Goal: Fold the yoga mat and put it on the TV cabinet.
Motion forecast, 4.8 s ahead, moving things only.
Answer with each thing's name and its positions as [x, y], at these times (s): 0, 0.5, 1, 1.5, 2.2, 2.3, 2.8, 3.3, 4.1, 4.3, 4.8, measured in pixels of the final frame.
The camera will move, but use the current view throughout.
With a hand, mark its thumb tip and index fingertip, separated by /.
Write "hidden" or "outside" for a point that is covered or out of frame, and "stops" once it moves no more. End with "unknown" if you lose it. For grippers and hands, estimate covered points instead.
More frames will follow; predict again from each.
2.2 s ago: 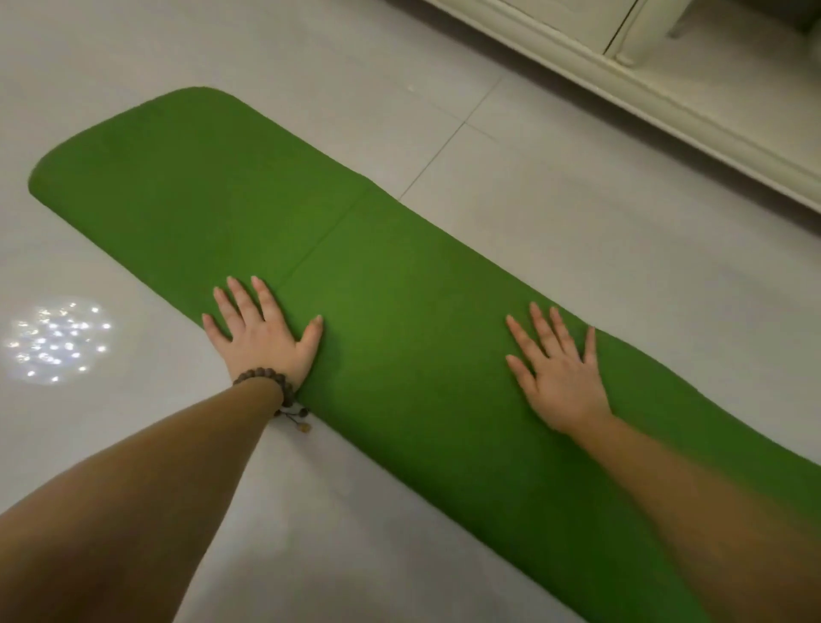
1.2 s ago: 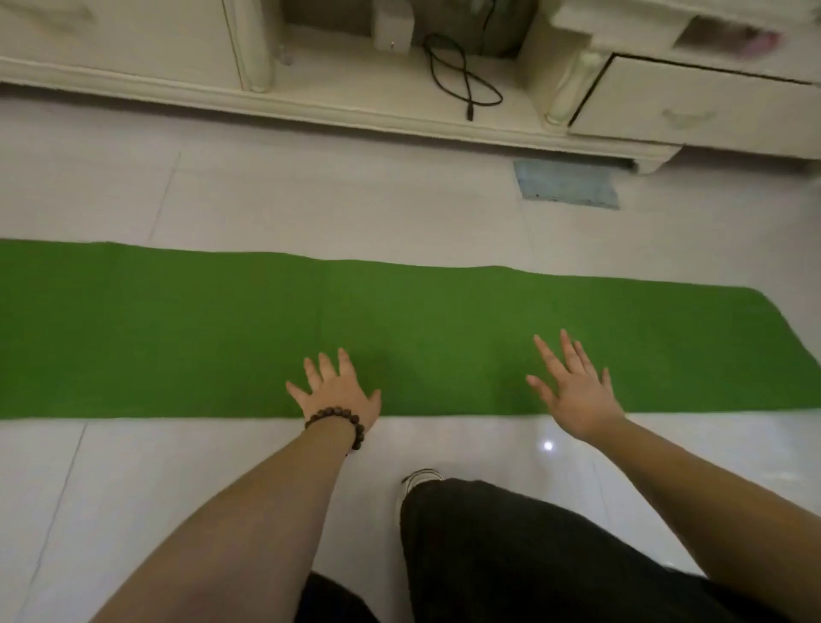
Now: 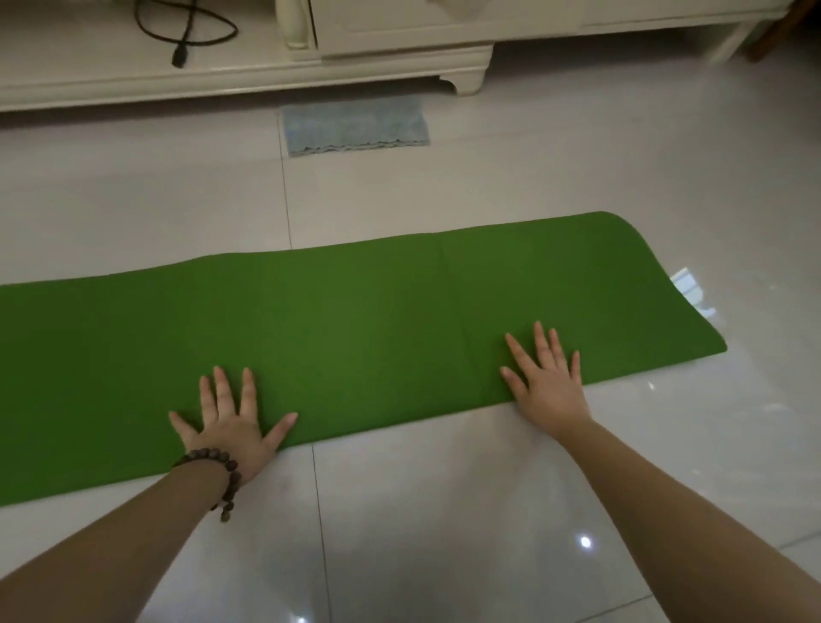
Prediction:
green yoga mat: [192, 360] [254, 349] [171, 374] [169, 372] [183, 367] [180, 367] [38, 338] outside outside outside outside
left hand: [297, 406]/[248, 362] [363, 421]/[340, 372] [255, 440]/[221, 383] [191, 439]/[193, 384] [239, 447]/[253, 391] [227, 448]/[261, 390] [46, 392]/[157, 333] outside outside outside outside
right hand: [506, 364]/[514, 329] [617, 325]/[630, 327] [391, 317]/[394, 256] [336, 420]/[317, 374] [315, 455]/[317, 386] [311, 458]/[314, 383] [329, 410]/[294, 347] outside outside outside outside

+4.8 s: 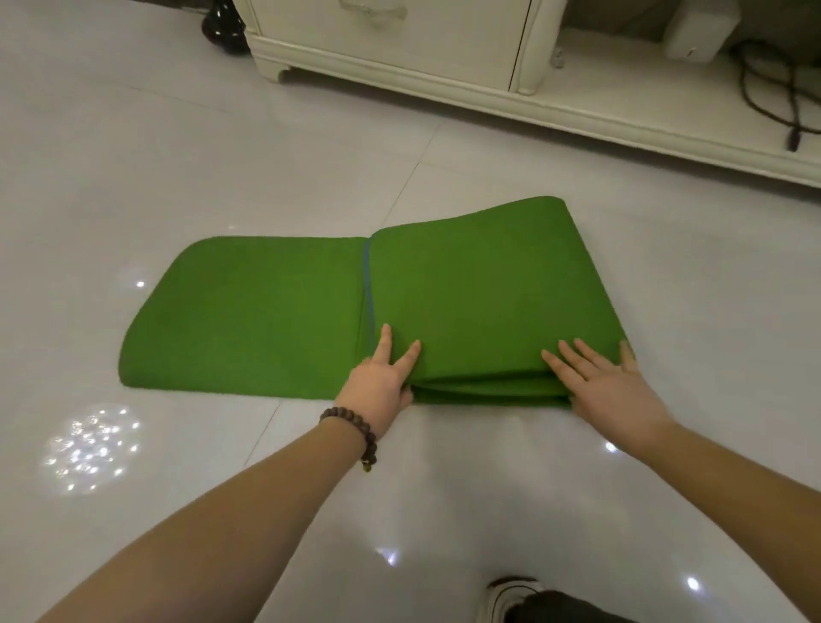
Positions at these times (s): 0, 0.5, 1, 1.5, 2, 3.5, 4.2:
green yoga mat: [417, 308] [426, 305] [427, 301] [432, 254] [442, 149] [572, 312] [536, 331]
left hand: [409, 385]/[418, 336] [389, 371]/[398, 319] [427, 399]/[425, 324] [420, 319]/[434, 268] [340, 229]/[330, 195] [484, 276]/[473, 237] [467, 451]/[462, 378]
right hand: [571, 404]/[546, 343] [571, 410]/[545, 337] [563, 390]/[548, 325] [452, 314]/[430, 253] [477, 164]/[492, 86] [610, 286]/[598, 219] [560, 458]/[560, 396]

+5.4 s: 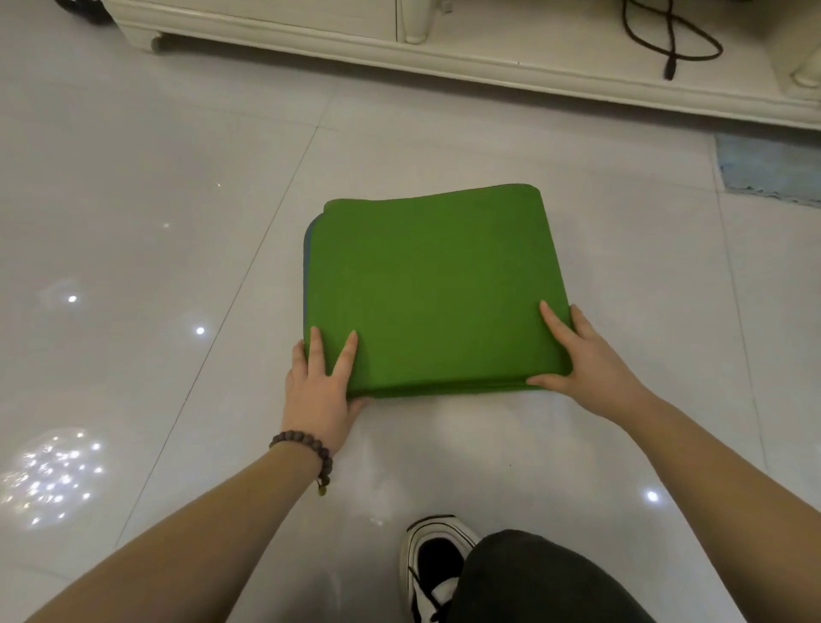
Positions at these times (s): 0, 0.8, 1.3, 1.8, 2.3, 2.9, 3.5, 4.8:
left hand: [370, 394]/[349, 331] [358, 384]/[347, 307] [359, 395]/[341, 318] [392, 309]/[370, 263] [389, 326]/[362, 286] [388, 328]/[362, 288] [366, 304]/[324, 261] unknown
right hand: [526, 379]/[543, 299] [519, 387]/[551, 306] [524, 370]/[547, 313] [470, 297]/[485, 247] [473, 231]/[492, 205] [484, 333]/[508, 295] [515, 277]/[546, 243] unknown

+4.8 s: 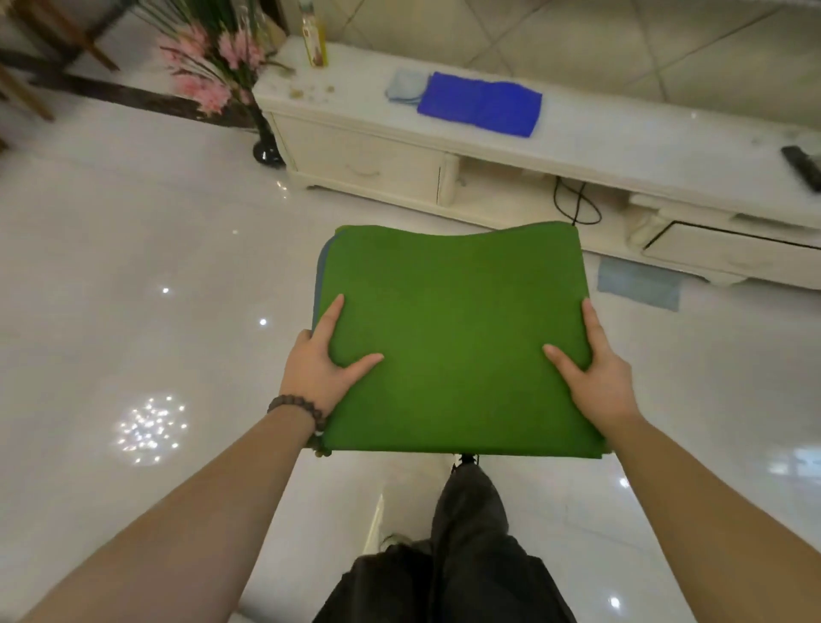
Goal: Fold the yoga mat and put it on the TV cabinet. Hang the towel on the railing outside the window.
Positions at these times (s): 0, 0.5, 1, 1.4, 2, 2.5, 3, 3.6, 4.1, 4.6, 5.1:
green yoga mat: [455, 340] [641, 411] outside outside outside outside outside outside outside outside outside
left hand: [381, 353]/[337, 292] [567, 405]/[521, 311] outside outside outside outside outside outside outside outside outside
right hand: [548, 344]/[588, 297] [813, 458]/outside outside outside outside outside outside outside outside outside outside

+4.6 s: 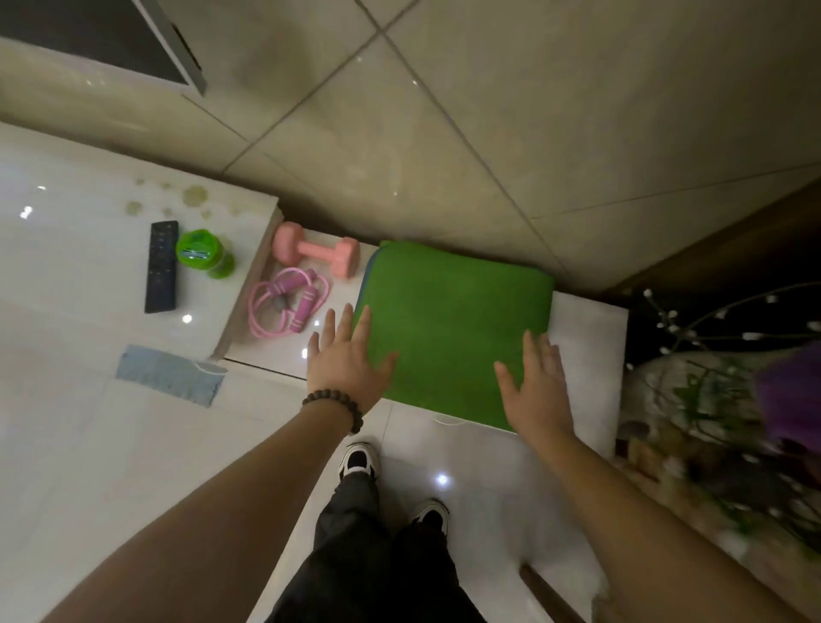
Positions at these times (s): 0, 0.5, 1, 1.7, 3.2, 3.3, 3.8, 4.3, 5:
small gray-blue towel: [171, 375] [171, 375] [171, 375] [171, 375] [169, 363] [164, 364] outside outside outside
left hand: [393, 345]/[362, 299] [247, 478]/[199, 413] outside outside [68, 437]/[48, 425] [67, 436]/[47, 424] outside outside outside
right hand: [498, 360]/[530, 328] [497, 408]/[522, 355] [135, 503]/[167, 420] outside [160, 382]/[160, 366] [159, 378]/[161, 370] outside outside outside

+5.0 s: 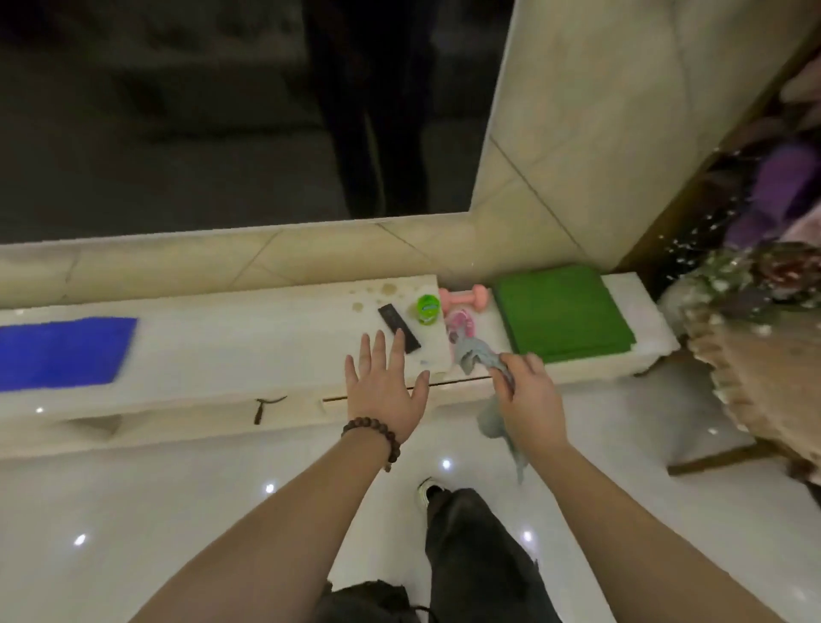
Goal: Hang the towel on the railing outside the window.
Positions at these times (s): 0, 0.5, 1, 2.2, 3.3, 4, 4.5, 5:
small gray-blue towel: [488, 379] outside outside hidden hidden hidden hidden hidden
left hand: [423, 367]/[397, 327] [678, 555]/[669, 478] outside unknown
right hand: [495, 368]/[496, 361] outside outside unknown

